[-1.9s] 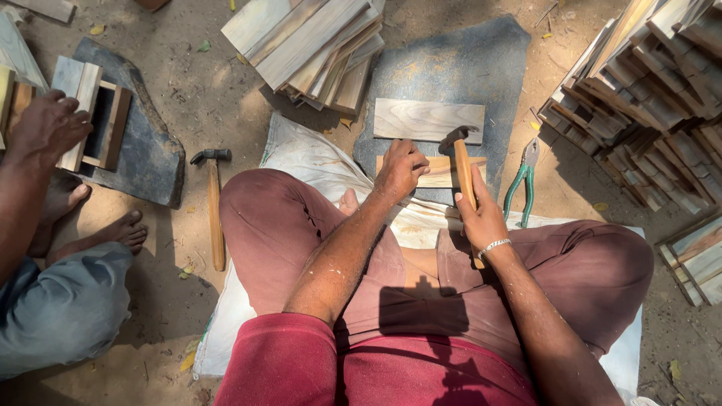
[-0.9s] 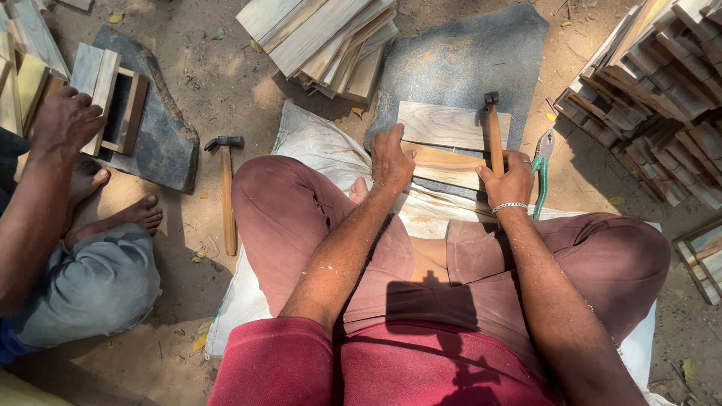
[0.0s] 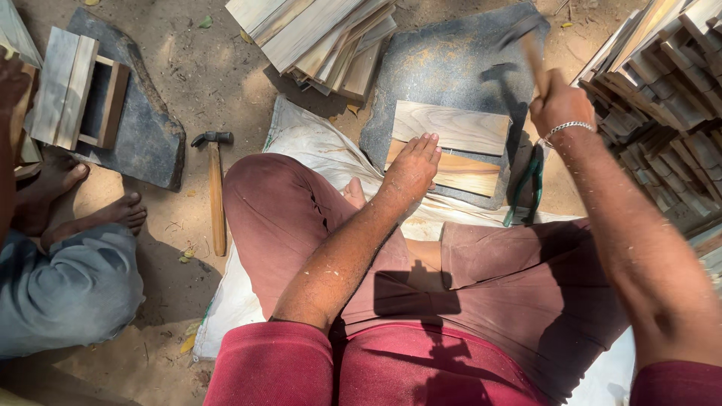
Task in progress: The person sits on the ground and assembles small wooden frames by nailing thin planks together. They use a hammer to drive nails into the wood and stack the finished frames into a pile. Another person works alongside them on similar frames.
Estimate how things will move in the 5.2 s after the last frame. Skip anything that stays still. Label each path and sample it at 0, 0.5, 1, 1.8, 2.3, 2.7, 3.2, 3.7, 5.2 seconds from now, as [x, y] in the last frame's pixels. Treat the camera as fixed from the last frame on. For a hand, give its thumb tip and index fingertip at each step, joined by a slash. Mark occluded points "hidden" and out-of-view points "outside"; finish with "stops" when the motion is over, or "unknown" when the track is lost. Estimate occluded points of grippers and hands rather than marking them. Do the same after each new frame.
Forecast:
wooden-handled claw hammer: [537, 68] [537, 119] [554, 163] [528, 115] [503, 121] [504, 128] [482, 178] [514, 144] [533, 194]
orange-streaked wooden plank: [447, 170] [450, 176] [461, 148] [460, 104] [465, 97] [463, 101] [426, 110] [432, 108] [482, 132]
pale wide-grained wooden plank: [451, 127] [455, 139] [469, 163] [458, 121] [461, 116] [460, 121] [434, 157] [435, 146] [480, 180]
left hand: [428, 188]/[436, 148] [428, 196]/[440, 149] [400, 150]/[407, 142] [409, 108]/[416, 105] [410, 106]/[419, 101] [409, 111]/[418, 102] [412, 174]/[414, 126] [415, 176]/[417, 127] [429, 163]/[435, 142]
right hand: [541, 98]/[547, 86] [525, 155]/[531, 149] [528, 164]/[529, 162] [513, 170]/[536, 123] [499, 159]/[512, 108] [511, 162]/[539, 116] [478, 200]/[494, 163] [482, 170]/[509, 139] [513, 227]/[551, 186]

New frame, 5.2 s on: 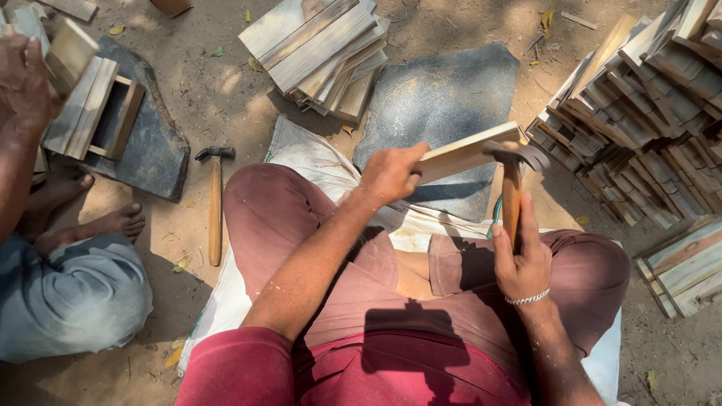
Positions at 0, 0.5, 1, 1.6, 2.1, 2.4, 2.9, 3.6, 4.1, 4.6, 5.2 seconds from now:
wooden-handled claw hammer: [511, 196] [552, 186] [482, 174] [504, 180] [671, 266] [481, 177] [442, 249] stops
orange-streaked wooden plank: [465, 148] [453, 148] [450, 146] [456, 139] [455, 144] [452, 158] [467, 182] outside [671, 255] stops
pale wide-grained wooden plank: [460, 164] [449, 158] [444, 158] [451, 152] [449, 155] [448, 168] [471, 203] outside [671, 271] stops
bunch of pale grey planks: [81, 107] [81, 107] [81, 107] [81, 107] [81, 107] [81, 107] [81, 107] [81, 107] [81, 107] [81, 107] [249, 27]
yellowish wooden plank: [70, 54] [70, 54] [70, 54] [70, 54] [70, 54] [70, 54] [70, 54] [70, 54] [70, 54] [70, 54] [186, 25]
left hand: [418, 175]/[423, 156] [430, 162]/[435, 146] [427, 159]/[432, 143] [415, 162]/[424, 144] [411, 168]/[418, 158] [412, 171]/[418, 162] [417, 200]/[431, 183] [398, 266]/[393, 245] [350, 313]/[340, 310] [302, 112]/[276, 94] [264, 74]/[232, 73]
right hand: [496, 230]/[527, 191] [517, 227]/[557, 186] [486, 217]/[494, 170] [489, 218]/[513, 177] [618, 263]/[679, 244] [485, 217]/[508, 176] [496, 251]/[544, 216] outside [625, 254]/[624, 248] [398, 152]/[402, 130] [294, 82]/[310, 68]

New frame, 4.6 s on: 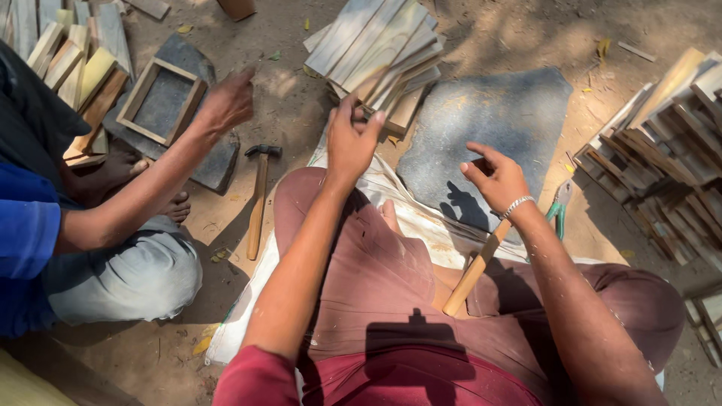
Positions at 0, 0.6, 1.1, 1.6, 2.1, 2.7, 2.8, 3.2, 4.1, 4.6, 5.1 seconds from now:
bunch of pale grey planks: [352, 34] [351, 35] [397, 70] [461, 140] [483, 134] [482, 147] [486, 144] stops
yellowish wooden plank: [386, 47] [378, 47] [428, 83] [487, 158] [499, 163] [475, 181] [479, 177] [480, 176] [491, 166] [484, 174] [480, 178]
left hand: [377, 116]/[353, 95] [334, 75]/[303, 70] [396, 115]/[359, 103] [448, 176]/[430, 149] [479, 159]/[474, 119] [456, 192]/[449, 127] [459, 190]/[448, 126] [462, 188]/[446, 125] [437, 162]/[439, 153] [453, 172]/[438, 153] [525, 116]/[522, 115]
right hand: [463, 167]/[468, 145] [363, 86]/[378, 73] [414, 126]/[439, 110] [461, 193]/[488, 181] [458, 185]/[483, 171] [501, 191]/[537, 152] [502, 191]/[540, 150] [505, 197]/[543, 153] [535, 186]/[545, 181] [523, 191]/[534, 178] [520, 193]/[538, 178]

